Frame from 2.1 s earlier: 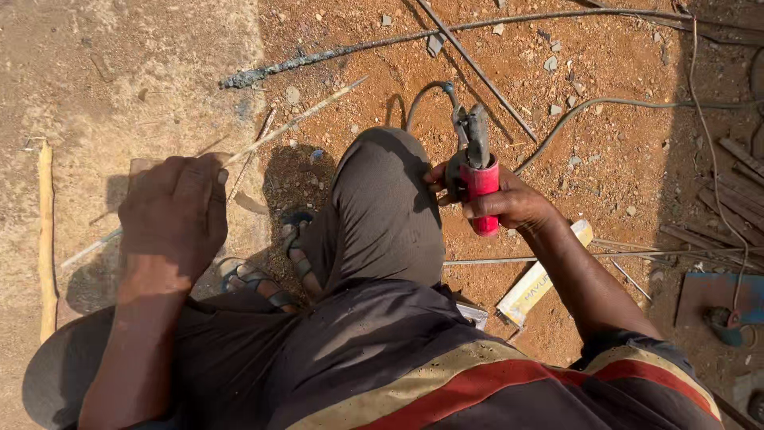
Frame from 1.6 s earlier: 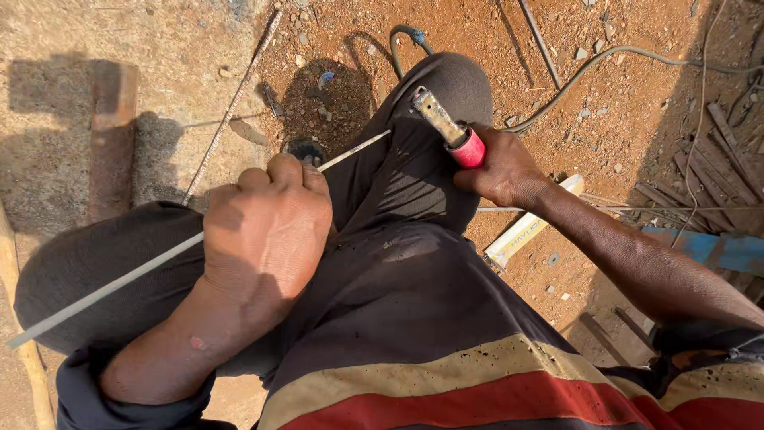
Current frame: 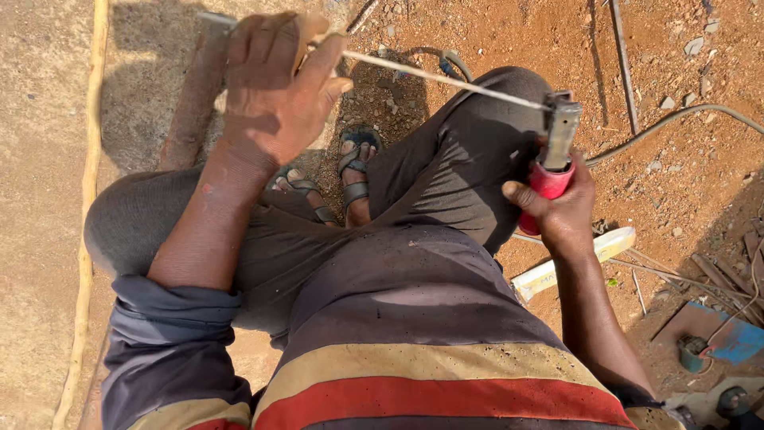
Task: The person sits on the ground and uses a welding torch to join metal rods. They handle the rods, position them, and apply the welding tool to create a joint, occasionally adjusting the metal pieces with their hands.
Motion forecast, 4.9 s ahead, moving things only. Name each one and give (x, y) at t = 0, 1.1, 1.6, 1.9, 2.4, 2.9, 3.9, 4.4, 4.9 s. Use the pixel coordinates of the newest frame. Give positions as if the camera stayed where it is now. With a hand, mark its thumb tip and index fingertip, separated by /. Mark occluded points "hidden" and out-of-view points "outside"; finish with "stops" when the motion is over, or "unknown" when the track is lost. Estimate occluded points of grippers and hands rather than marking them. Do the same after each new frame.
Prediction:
red-handled welding electrode holder: (550, 173) (543, 29) (571, 45) (556, 49) (599, 67) (607, 105) (590, 203) (584, 236) (610, 165)
thin grey welding electrode: (372, 60) hidden hidden hidden outside outside (568, 72) (636, 100) (638, 78)
long rusty metal pipe: (185, 125) (185, 125) (154, 203) (160, 195) (147, 219) (152, 216) (170, 227) (254, 156) (275, 155)
right hand: (503, 185)/(543, 138) (520, 69)/outside (537, 79)/outside (530, 83)/outside (570, 75)/(584, 59) (577, 116)/(599, 99) (496, 207)/(490, 198) (541, 233)/(535, 223) (550, 210)/(540, 201)

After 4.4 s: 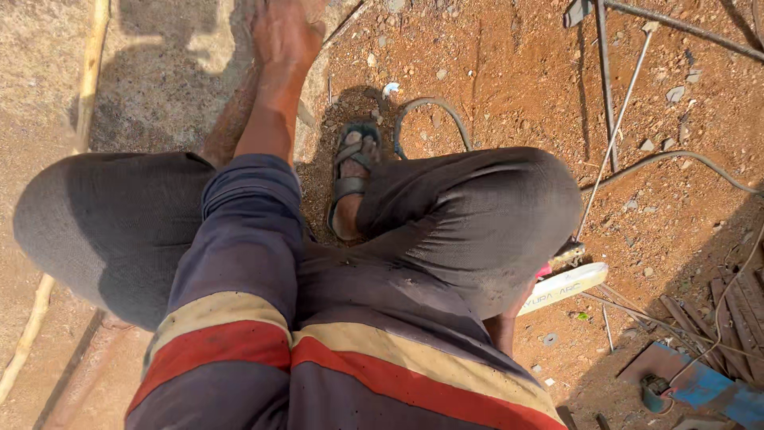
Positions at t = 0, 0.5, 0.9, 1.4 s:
red-handled welding electrode holder: (556, 262) (586, 194) (557, 218) (555, 189)
thin grey welding electrode: (615, 134) (618, 114) (592, 112) (648, 51)
long rusty metal pipe: (221, 143) (245, 146) stops
thin ribbed steel rod: (343, 24) (343, 24) (295, 100) (294, 126)
right hand: (516, 255)/(511, 244) (526, 233)/(518, 223) (520, 228)/(515, 217) (553, 197)/(540, 181)

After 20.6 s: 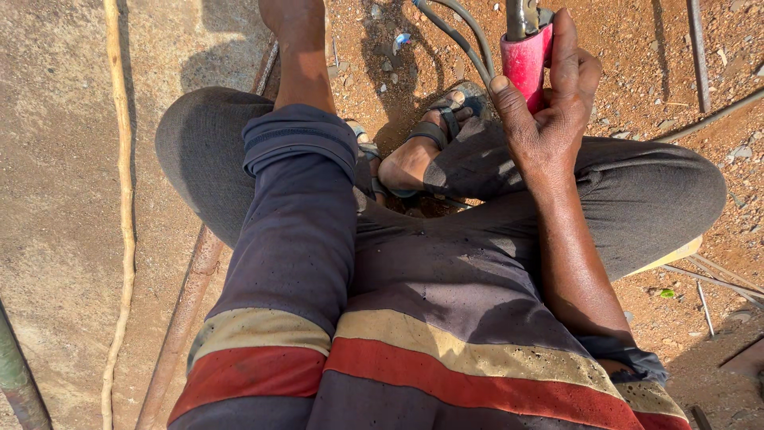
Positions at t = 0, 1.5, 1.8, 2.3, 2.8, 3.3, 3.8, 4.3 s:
red-handled welding electrode holder: (524, 54) outside outside outside outside outside outside outside
left hand: outside outside outside outside outside outside (363, 16)/(355, 7) (385, 53)/(381, 47)
right hand: (496, 86)/(563, 30) outside outside outside outside outside outside outside

